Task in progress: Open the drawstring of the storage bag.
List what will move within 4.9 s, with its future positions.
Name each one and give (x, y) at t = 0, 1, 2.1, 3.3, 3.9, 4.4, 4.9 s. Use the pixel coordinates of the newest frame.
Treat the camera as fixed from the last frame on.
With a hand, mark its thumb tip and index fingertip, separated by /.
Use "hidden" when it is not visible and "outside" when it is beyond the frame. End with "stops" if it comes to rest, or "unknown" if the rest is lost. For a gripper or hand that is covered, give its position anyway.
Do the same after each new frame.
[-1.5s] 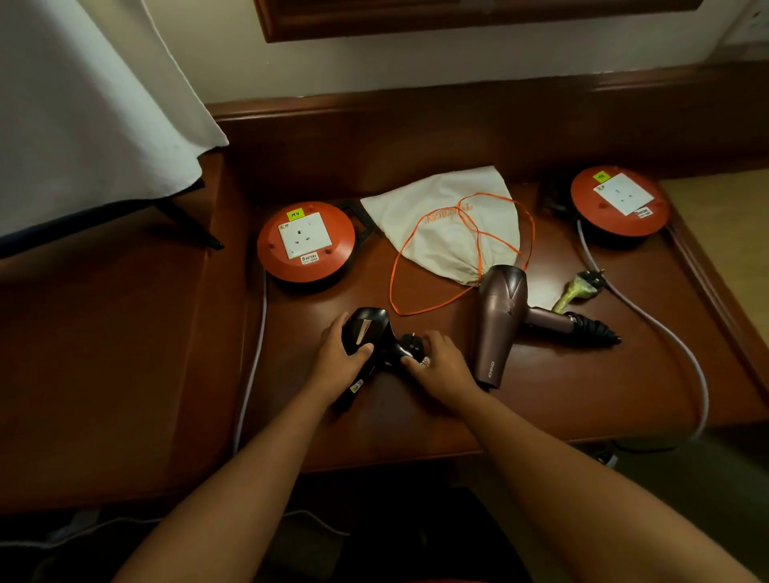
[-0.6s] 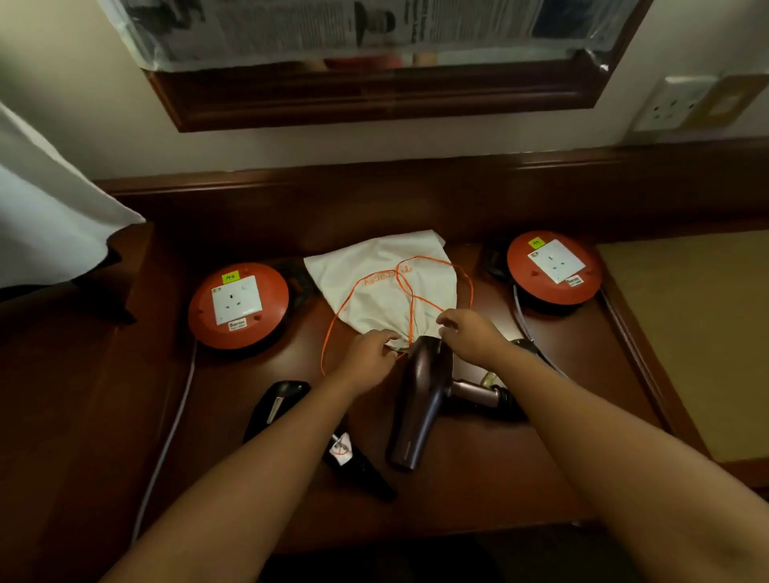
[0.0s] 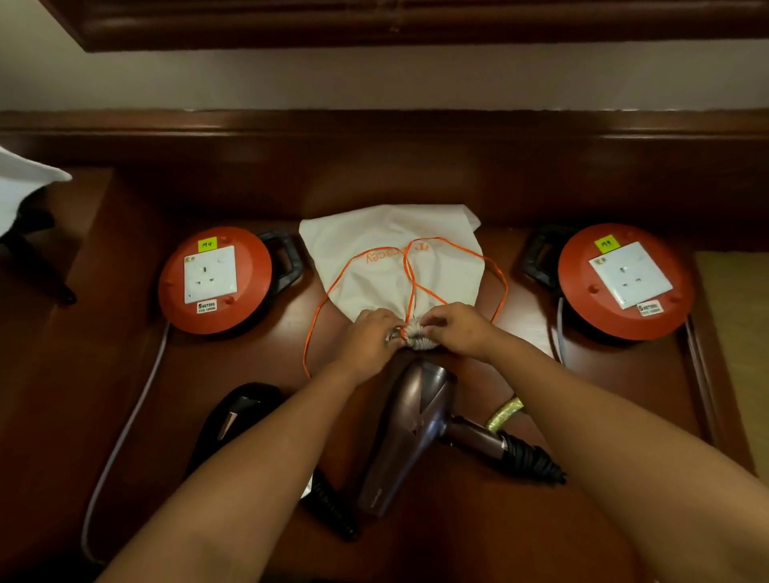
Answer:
white drawstring bag with orange cord: (394, 264) (339, 351) (376, 329) (382, 311) (404, 335) (452, 341) (433, 345)
left hand: (405, 343)/(405, 327) (310, 267)/(318, 265) (340, 211)/(320, 225) (320, 177)/(309, 211) (393, 183)/(378, 220) (415, 210)/(391, 177) (404, 182)/(390, 201)
right hand: (427, 331)/(422, 326) (325, 275)/(322, 244) (394, 205)/(400, 228) (443, 176)/(437, 186) (477, 198)/(459, 197) (551, 209)/(529, 214) (565, 203)/(531, 249)

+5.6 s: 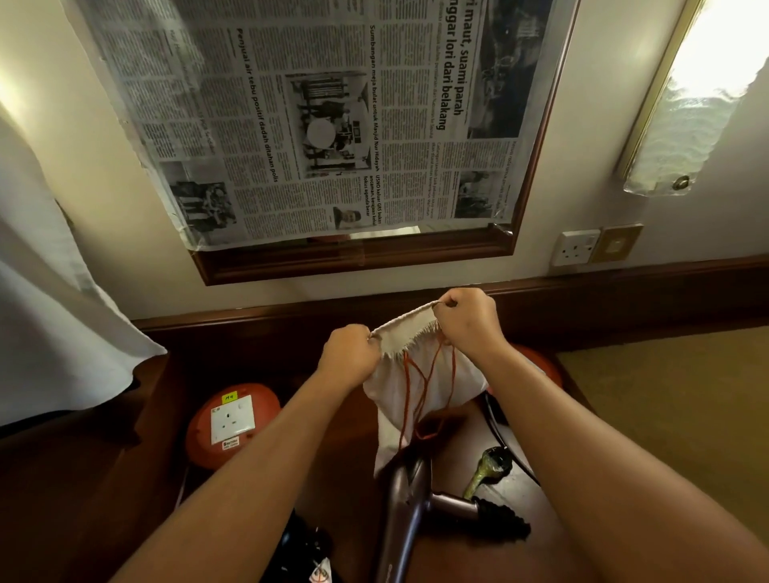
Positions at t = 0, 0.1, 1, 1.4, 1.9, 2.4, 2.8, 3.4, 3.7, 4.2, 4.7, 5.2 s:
white drawstring bag with orange cord: (417, 379) (420, 380) (443, 371) (435, 390) (428, 379) (423, 385) (424, 386) (413, 378) (440, 390) (427, 379) (440, 411) (420, 367)
left hand: (375, 333)/(367, 353) (365, 329)/(365, 343) (377, 310)/(378, 335) (420, 324)/(410, 330) (348, 313)/(350, 338) (323, 324)/(327, 348) (316, 330)/(318, 347) (313, 319)/(311, 326) (411, 344)/(397, 323) (358, 299)/(355, 320) (431, 364)/(412, 348) (303, 323)/(316, 324)
right hand: (444, 306)/(435, 317) (451, 307)/(442, 319) (480, 318)/(483, 295) (451, 324)/(447, 323) (479, 323)/(473, 342) (503, 329)/(492, 342) (510, 316)/(503, 333) (507, 311)/(496, 316) (462, 311)/(449, 317) (483, 325)/(475, 327) (452, 316)/(437, 322) (498, 316)/(488, 331)

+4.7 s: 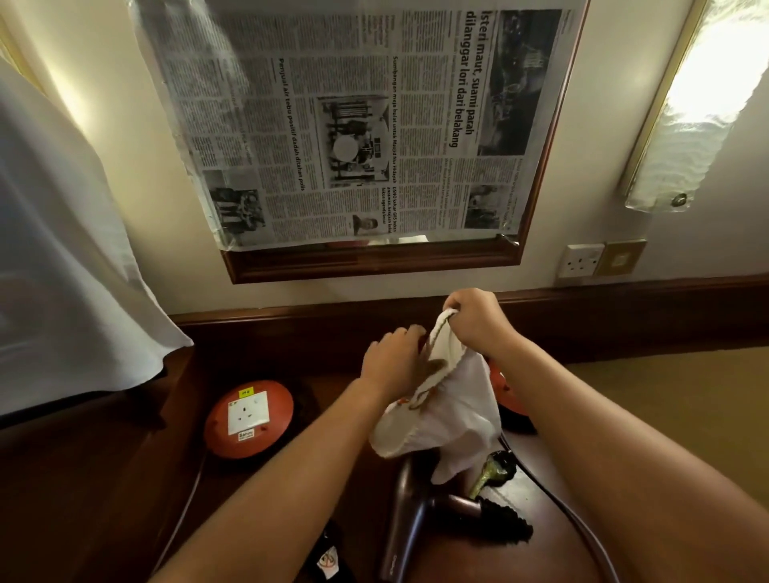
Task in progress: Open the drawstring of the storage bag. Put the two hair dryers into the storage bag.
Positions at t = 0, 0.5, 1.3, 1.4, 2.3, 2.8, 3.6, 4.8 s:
white drawstring bag with orange cord: (447, 403) (429, 362) (398, 364) (396, 358) (389, 346) (382, 353) (382, 416) (382, 420)
left hand: (440, 359)/(422, 344) (322, 318)/(333, 320) (319, 315)/(324, 304) (317, 312)/(322, 300) (308, 305)/(312, 309) (301, 342)/(309, 335) (322, 452)/(318, 437) (427, 504)/(397, 482)
right hand: (460, 315)/(445, 321) (503, 317)/(493, 330) (474, 302)/(474, 300) (469, 300)/(469, 298) (459, 283)/(452, 280) (458, 321)/(451, 322) (456, 428)/(447, 406) (477, 530)/(469, 479)

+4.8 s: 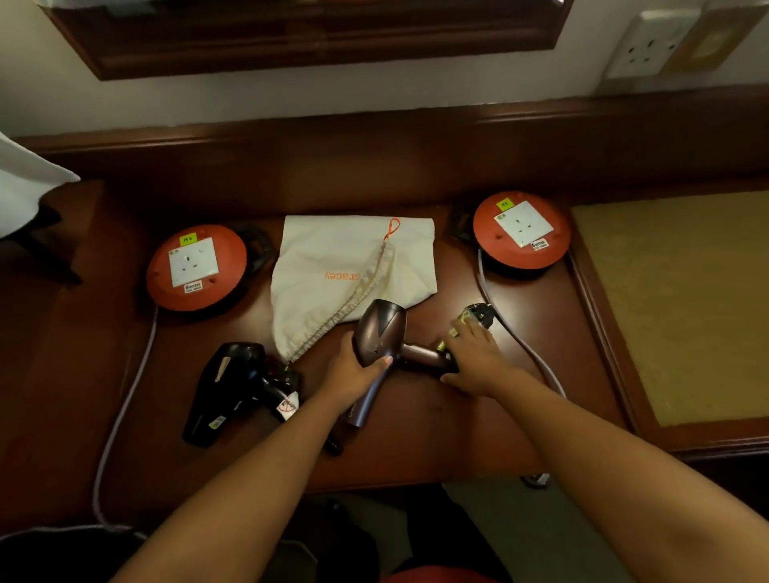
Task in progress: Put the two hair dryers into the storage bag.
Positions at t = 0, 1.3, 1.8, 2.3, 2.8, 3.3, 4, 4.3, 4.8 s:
metallic mauve hair dryer: (384, 349) (392, 334) (394, 330) (398, 307) (399, 304) (326, 333) (334, 311) (383, 302) (399, 338)
white drawstring bag with orange cord: (348, 275) (348, 275) (348, 275) (346, 265) (347, 262) (340, 267) (330, 277) (350, 271) (363, 280)
left hand: (390, 359)/(361, 335) (398, 338)/(370, 312) (308, 317)/(318, 315) (301, 335)/(304, 315) (301, 293)/(302, 295) (284, 293)/(287, 293) (274, 297)/(282, 295) (302, 298)/(310, 296) (339, 343)/(342, 344)
right hand: (441, 379)/(440, 332) (438, 385)/(445, 359) (429, 397)/(441, 374) (427, 367)/(441, 351) (428, 362)/(437, 311) (392, 366)/(370, 317) (385, 341)/(372, 301) (414, 346)/(421, 301) (386, 343)/(411, 339)

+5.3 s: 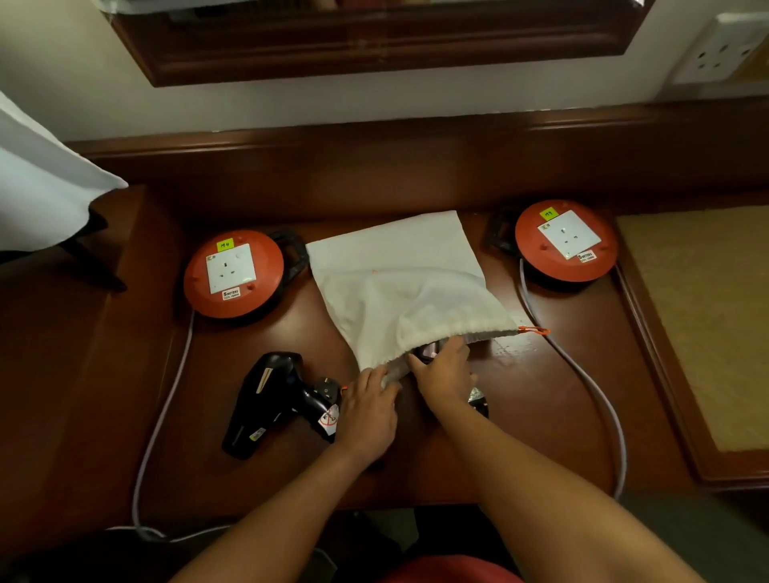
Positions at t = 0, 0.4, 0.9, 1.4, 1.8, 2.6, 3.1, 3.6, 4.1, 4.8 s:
metallic mauve hair dryer: (429, 352) (427, 365) (428, 358) (430, 344) (426, 366) (455, 347) (428, 347) (401, 348) (460, 333) hidden
left hand: (387, 414)/(394, 397) (389, 417)/(398, 388) (386, 420)/(391, 377) (377, 390)/(380, 373) (400, 381)/(397, 341) (376, 384)/(370, 345) (377, 379)/(365, 349) (354, 377)/(349, 365) (346, 392)/(345, 351) (365, 383)/(380, 346)
right hand: (408, 353)/(449, 346) (406, 383)/(444, 358) (415, 369)/(438, 352) (409, 339)/(427, 349) (416, 379)/(440, 357) (453, 359)/(465, 343) (444, 376)/(443, 372) (386, 356)/(408, 341) (446, 336)/(462, 333) (451, 340)/(475, 305)

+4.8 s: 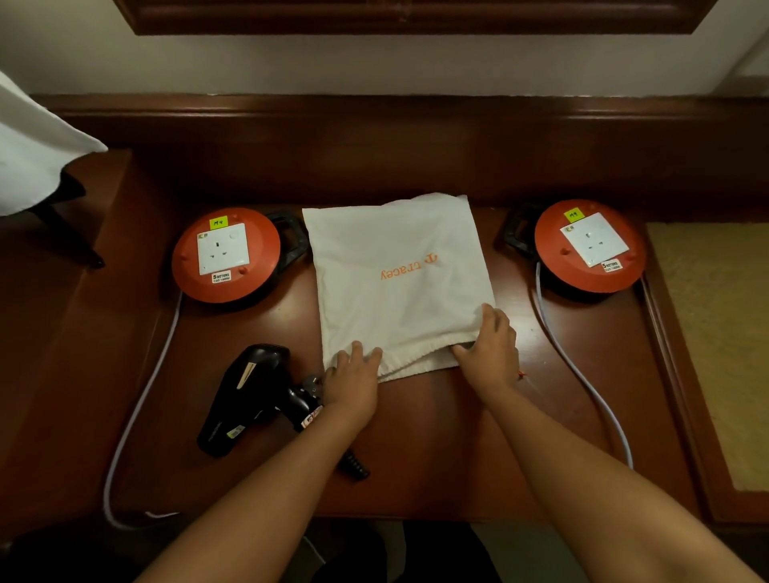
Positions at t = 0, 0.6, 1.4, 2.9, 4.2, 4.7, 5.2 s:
black hair dryer: (264, 393) (264, 393) (264, 393) (250, 398) (433, 347) (431, 283) (465, 383)
white drawstring bag with orange cord: (400, 281) (398, 283) (396, 309) (396, 309) (403, 318) (393, 369) (386, 318)
left hand: (359, 384)/(377, 345) (334, 364)/(342, 340) (269, 398)/(277, 369) (230, 417)/(221, 385) (376, 352)/(380, 313) (328, 294)/(359, 294) (406, 384)/(410, 358)
right hand: (455, 345)/(484, 310) (502, 357)/(497, 333) (441, 423)/(446, 401) (269, 441)/(296, 403) (451, 424)/(470, 390) (454, 368)/(451, 375) (474, 464)/(446, 437)

